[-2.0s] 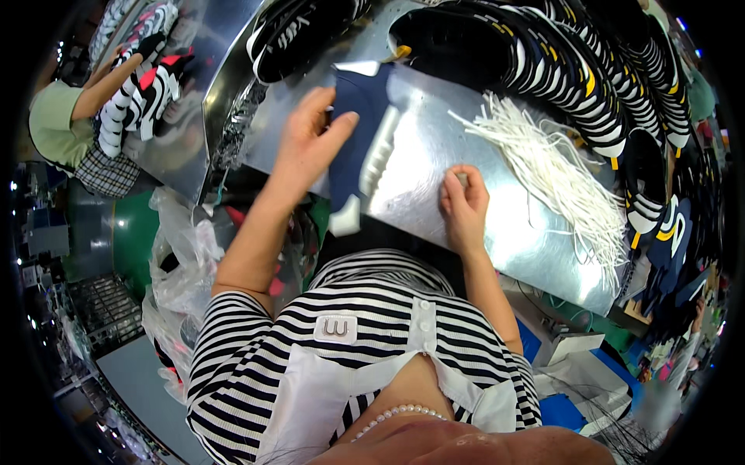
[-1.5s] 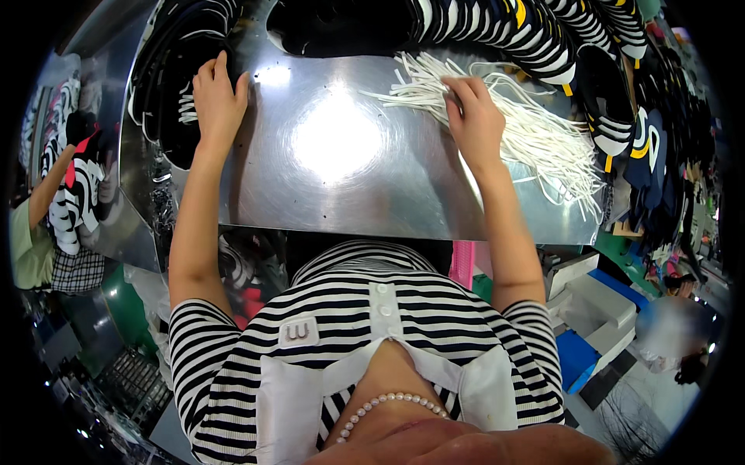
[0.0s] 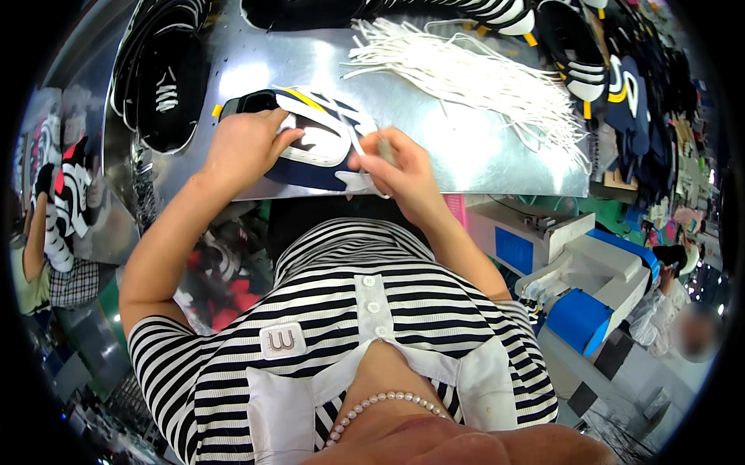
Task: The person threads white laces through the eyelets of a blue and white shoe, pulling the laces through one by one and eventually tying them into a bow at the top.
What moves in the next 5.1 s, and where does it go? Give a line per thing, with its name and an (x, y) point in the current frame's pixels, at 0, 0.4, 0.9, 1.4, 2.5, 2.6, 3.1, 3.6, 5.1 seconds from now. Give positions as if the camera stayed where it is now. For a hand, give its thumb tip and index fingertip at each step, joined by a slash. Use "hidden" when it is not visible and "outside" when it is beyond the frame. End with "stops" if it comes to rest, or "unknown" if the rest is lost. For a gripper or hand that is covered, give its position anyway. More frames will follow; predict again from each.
navy and white shoe upper with yellow stripe: (305, 139) (303, 134) (305, 113) (307, 118) (308, 114) (305, 111) (288, 83) (337, 91) (352, 117)
white shoelace: (353, 139) (360, 132) (359, 141) (353, 148) (366, 166) (361, 160) (328, 94) (397, 151) (374, 135)
small lacing awl: (385, 150) (383, 113) (382, 121) (377, 127) (410, 86) (406, 80) (361, 118) (447, 236) (406, 152)
left hand: (299, 135)/(283, 125) (331, 103)/(349, 125) (335, 111)/(345, 110) (338, 123)/(342, 115) (323, 112)/(318, 117) (331, 140)/(321, 120) (310, 118)/(297, 109) (339, 114)/(336, 90) (365, 113)/(352, 113)
right hand: (366, 159)/(366, 144) (355, 114)/(363, 97) (353, 123)/(370, 106) (367, 128)/(367, 119) (371, 94)/(387, 78) (375, 85)/(389, 74) (332, 128)/(336, 132) (423, 235)/(425, 229) (386, 144)/(392, 140)

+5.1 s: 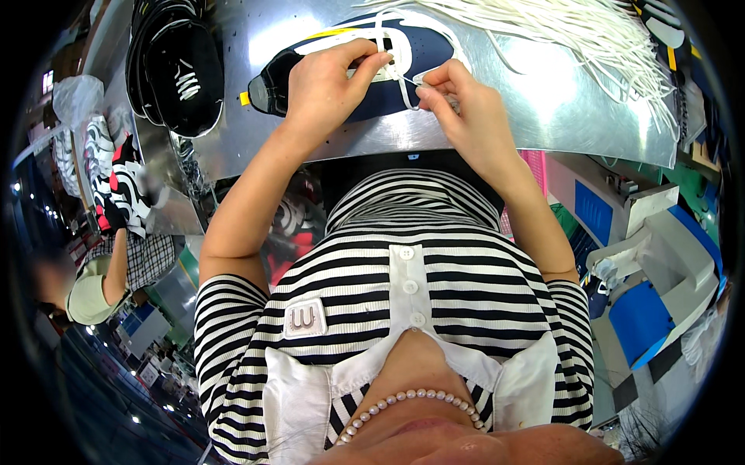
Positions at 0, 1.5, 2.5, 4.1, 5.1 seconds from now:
navy and white shoe upper with yellow stripe: (367, 67) (316, 70) (360, 74) (371, 87) (369, 88)
white shoelace: (403, 84) (386, 97) (391, 104) (420, 105) (416, 111)
small lacing awl: (448, 100) (459, 120) (466, 47) (468, 79) (453, 87)
left hand: (388, 58)/(377, 59) (339, 110)/(352, 98) (369, 64)/(372, 62) (400, 65)/(400, 55) (389, 76)/(382, 71)
right hand: (421, 92)/(430, 86) (455, 122)/(461, 114) (431, 49)/(453, 53) (439, 77)/(436, 70) (419, 88)/(431, 70)

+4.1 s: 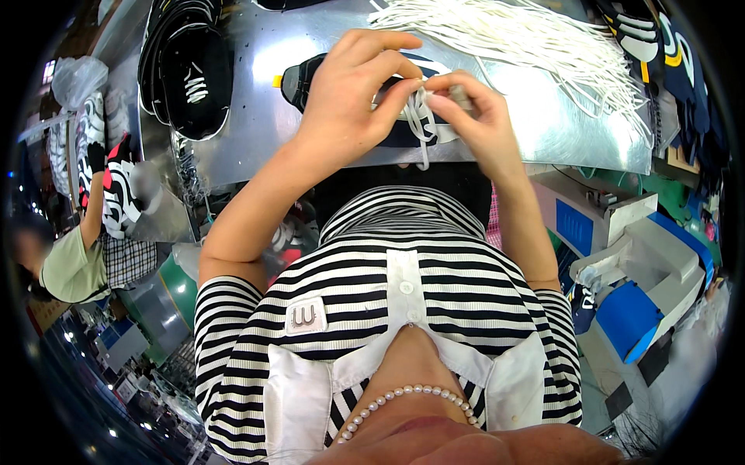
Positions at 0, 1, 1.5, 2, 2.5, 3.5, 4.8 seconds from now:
navy and white shoe upper with yellow stripe: (378, 99) (370, 104) (368, 101) (363, 104) (366, 103) (371, 104) (378, 107)
small lacing awl: (459, 96) (445, 104) (434, 105) (432, 100) (420, 91) (414, 55) hidden
left hand: (404, 81)/(405, 73) (389, 94)/(382, 90) (397, 100)/(390, 93) (394, 99)/(383, 91) (390, 99)/(389, 101) (223, 127)/(244, 118) (390, 130)/(384, 125)
right hand: (434, 95)/(432, 89) (416, 104)/(426, 90) (408, 107)/(417, 86) (418, 102)/(426, 87) (410, 97)/(420, 85) (410, 57)/(416, 53) (443, 59)/(443, 50)

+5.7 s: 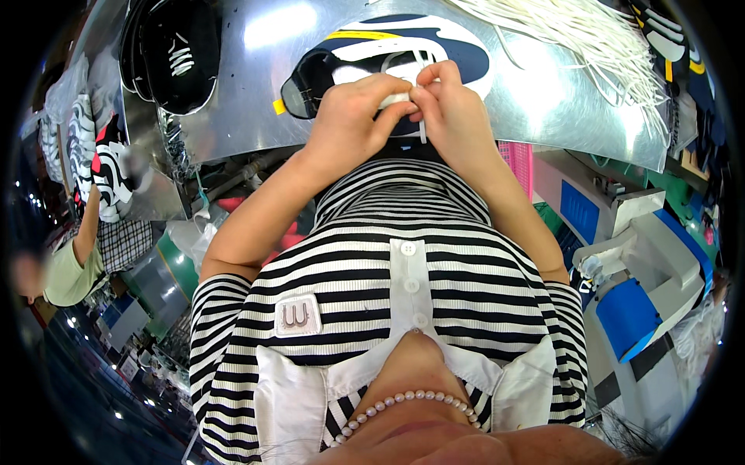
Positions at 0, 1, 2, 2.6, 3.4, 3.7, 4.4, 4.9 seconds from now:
navy and white shoe upper with yellow stripe: (387, 67) (392, 89) (367, 87) (386, 66) (366, 33) (380, 28) (368, 51) (375, 50)
white shoelace: (420, 70) (421, 95) (407, 99) (424, 74) (403, 41) (428, 41) (409, 46) (418, 46)
small lacing awl: hidden (493, 17) hidden (464, 66) (427, 174) (455, 78) (451, 38) (430, 85)
left hand: (407, 107)/(404, 87) (397, 130)/(385, 86) (382, 83)/(369, 55) (382, 58)/(378, 34) (382, 58)/(381, 40) (397, 77)/(404, 57) (402, 75)/(386, 52) (403, 71)/(383, 56)
right hand: (414, 91)/(423, 85) (439, 24)/(441, 12) (405, 79)/(416, 67) (443, 65)/(455, 52) (427, 164)/(424, 151) (419, 84)/(418, 89) (421, 35)/(423, 26) (429, 88)/(438, 77)

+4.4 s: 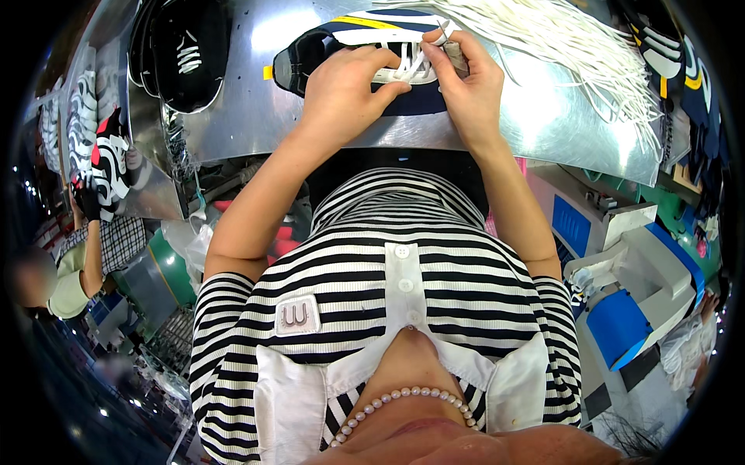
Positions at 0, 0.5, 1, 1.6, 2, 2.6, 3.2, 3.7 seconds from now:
navy and white shoe upper with yellow stripe: (375, 63) (382, 62) (386, 63) (371, 73) (382, 88) (391, 84) (372, 87) (373, 86)
white shoelace: (414, 60) (422, 61) (424, 62) (407, 84) (408, 117) (409, 100) (411, 83) (409, 90)
small lacing awl: (455, 55) (433, 98) (432, 98) (486, 121) hidden hidden (433, 50) (419, 72)
left hand: (406, 88)/(392, 65) (407, 84)/(389, 69) (409, 90)/(389, 72) (383, 106)/(385, 98) (387, 106)/(392, 100) (397, 110)/(400, 91) (401, 74)/(378, 44) (393, 80)/(384, 46)
right hand: (427, 50)/(429, 41) (431, 101)/(440, 92) (430, 99)/(441, 94) (462, 122)/(479, 107) (422, 91)/(416, 73) unknown

